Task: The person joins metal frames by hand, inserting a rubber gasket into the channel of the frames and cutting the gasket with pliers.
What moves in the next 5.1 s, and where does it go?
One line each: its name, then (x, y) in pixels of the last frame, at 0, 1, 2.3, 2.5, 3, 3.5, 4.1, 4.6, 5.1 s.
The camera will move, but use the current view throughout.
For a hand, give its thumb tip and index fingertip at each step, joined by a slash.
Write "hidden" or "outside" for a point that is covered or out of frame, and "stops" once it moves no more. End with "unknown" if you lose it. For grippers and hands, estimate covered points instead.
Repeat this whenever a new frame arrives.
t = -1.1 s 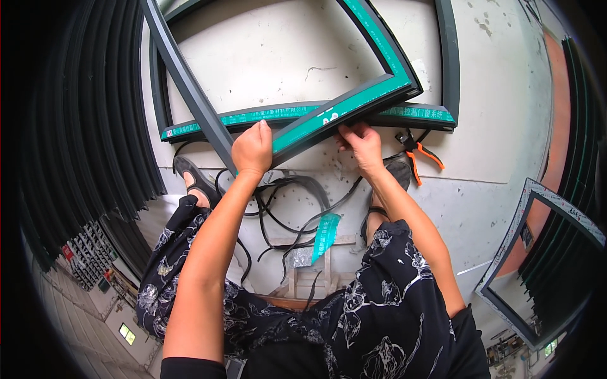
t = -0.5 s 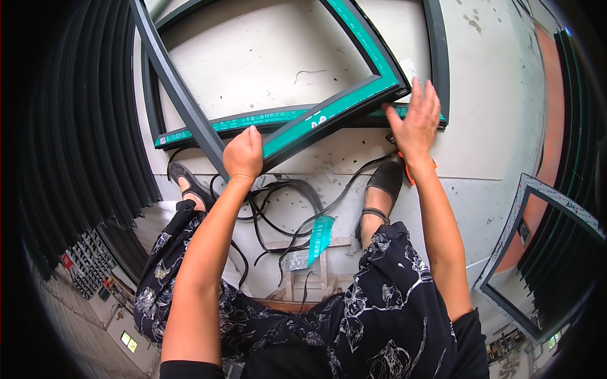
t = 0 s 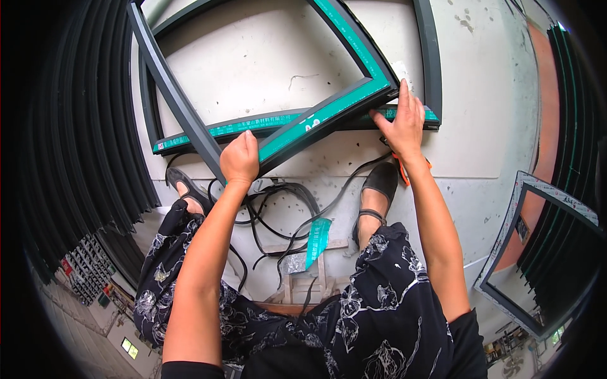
dark metal window frame with green tape: (256, 62) (256, 48) (240, 31) (243, 32) (233, 58) (220, 58) (225, 56) (224, 55) (239, 67)
left hand: (249, 133)/(251, 145) (248, 134)/(250, 147) (252, 138)/(252, 151) (247, 151)/(248, 162) (219, 185)/(218, 190) (300, 64)/(277, 72) (302, 65)/(287, 79) (312, 69)/(285, 79) (318, 124)/(289, 123)
right hand: (376, 109)/(406, 81) (389, 97)/(398, 81) (383, 66)/(382, 81) (388, 78)/(392, 101) (334, 177)/(339, 191) (326, 37)/(329, 44) (317, 77)/(324, 86) (334, 143)/(337, 119) (350, 47)/(355, 44)

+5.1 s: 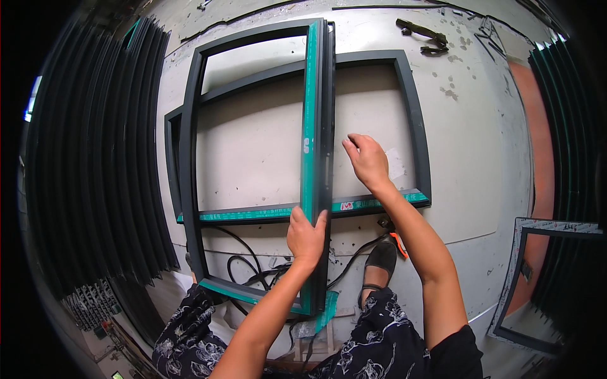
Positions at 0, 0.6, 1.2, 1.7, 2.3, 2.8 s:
dark metal window frame with green tape: (256, 161) (269, 163) (273, 162) (265, 174) (280, 169) (297, 129)
left hand: (324, 213)/(299, 212) (321, 251)/(299, 243) (323, 252)/(302, 245) (261, 270)/(249, 263) (226, 278)/(238, 279) (240, 248)/(246, 251)
right hand: (347, 144)/(352, 139) (366, 115)/(362, 125) (365, 102)/(367, 115) (344, 222)/(357, 201) (319, 266)/(329, 253) (370, 223)/(389, 211)

